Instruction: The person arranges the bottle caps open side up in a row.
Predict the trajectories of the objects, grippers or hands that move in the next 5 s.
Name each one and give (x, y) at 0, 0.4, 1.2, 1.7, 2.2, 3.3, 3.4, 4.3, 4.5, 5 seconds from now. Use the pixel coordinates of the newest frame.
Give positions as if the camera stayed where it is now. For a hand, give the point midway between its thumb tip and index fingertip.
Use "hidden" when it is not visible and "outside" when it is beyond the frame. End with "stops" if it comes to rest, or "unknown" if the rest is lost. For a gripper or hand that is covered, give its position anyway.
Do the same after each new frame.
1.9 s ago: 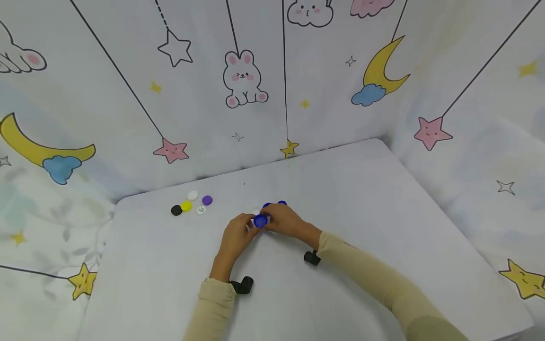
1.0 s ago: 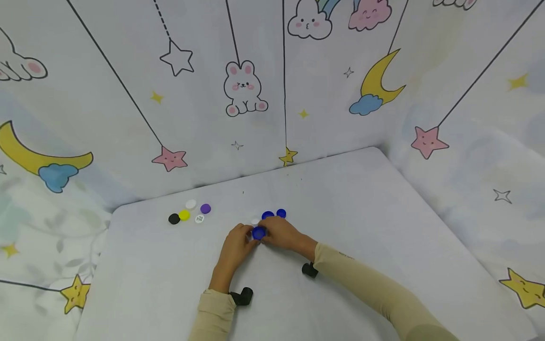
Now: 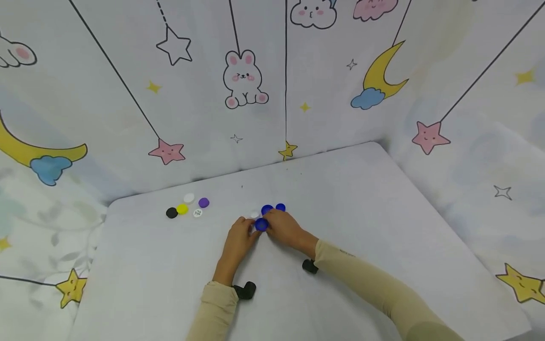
white bottle cap with printed top: (198, 213) (198, 213) (198, 213) (199, 213) (200, 212) (210, 214) (211, 214) (234, 210) (238, 209) (257, 211)
left hand: (259, 229) (251, 230) (200, 218) (199, 218) (199, 215) (215, 209) (218, 211) (237, 210) (242, 210) (259, 215)
right hand: (266, 226) (272, 221) (272, 223) (275, 221) (276, 223) (274, 224) (272, 224) (265, 222) (262, 218) (262, 212)

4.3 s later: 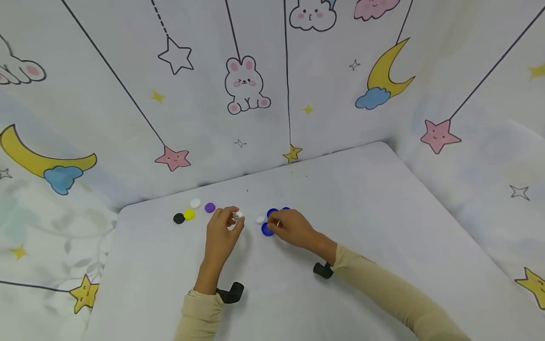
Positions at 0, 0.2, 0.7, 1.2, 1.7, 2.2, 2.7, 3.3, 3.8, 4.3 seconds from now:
white bottle cap with printed top: (238, 215) (242, 214) (261, 215) (268, 220) (269, 224) (275, 226) (278, 230) (280, 230) (282, 228) (279, 226)
left hand: (241, 215) (246, 215) (263, 219) (269, 221) (269, 228) (275, 230) stops
right hand: (269, 226) (266, 222) (266, 216) (272, 221) (271, 227) (277, 229) (280, 233) (283, 234) (285, 230) (282, 228)

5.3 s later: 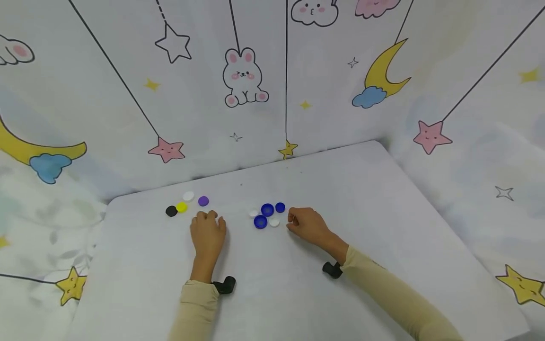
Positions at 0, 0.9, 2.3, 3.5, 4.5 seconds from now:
black bottle cap: (171, 210) (171, 209) (182, 216) (234, 213) (267, 217)
left hand: (220, 217) (177, 211) (182, 216) (236, 210) (270, 219)
right hand: (290, 226) (290, 229) (291, 232) (283, 228) (279, 222)

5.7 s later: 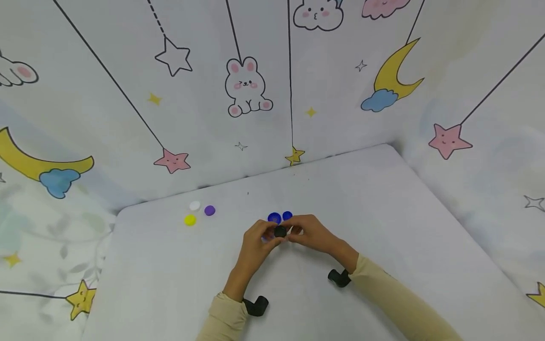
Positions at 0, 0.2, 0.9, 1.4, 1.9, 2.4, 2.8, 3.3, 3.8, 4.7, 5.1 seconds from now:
black bottle cap: (280, 231) (280, 232) (287, 230) (292, 226) (291, 227) stops
left hand: (282, 234) (283, 236) (287, 232) (284, 235) (291, 230) (292, 231) (292, 231) (262, 233) (217, 222) (198, 227) (195, 228)
right hand: (284, 233) (285, 235) (290, 234) (295, 229) (293, 230) (294, 229) (298, 228) (301, 240) (297, 231) stops

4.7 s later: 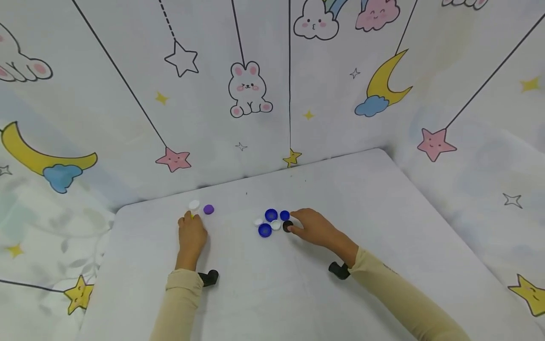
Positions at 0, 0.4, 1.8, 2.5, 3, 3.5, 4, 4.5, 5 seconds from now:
yellow bottle cap: (192, 214) (196, 225) (218, 218) (240, 216) (265, 226) (271, 232) (272, 234) (271, 236) (268, 243)
left hand: (198, 224) (195, 226) (223, 217) (243, 220) (267, 230) (275, 238) (277, 239) (273, 240) (270, 245)
right hand: (291, 223) (291, 225) (290, 226) (283, 218) (275, 224) (274, 232) (275, 236) (272, 239) (270, 244)

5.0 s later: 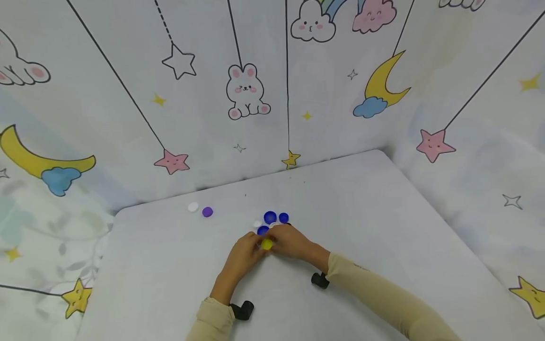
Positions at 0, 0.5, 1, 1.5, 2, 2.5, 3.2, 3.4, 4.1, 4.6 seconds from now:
left hand: (268, 247) (266, 245) (265, 244) (255, 241) (240, 232) (224, 223) (217, 215) (214, 214) (212, 214) (213, 221)
right hand: (268, 246) (267, 242) (271, 241) (272, 241) (271, 237) (273, 235) (274, 233) (274, 233) (276, 237) (277, 238)

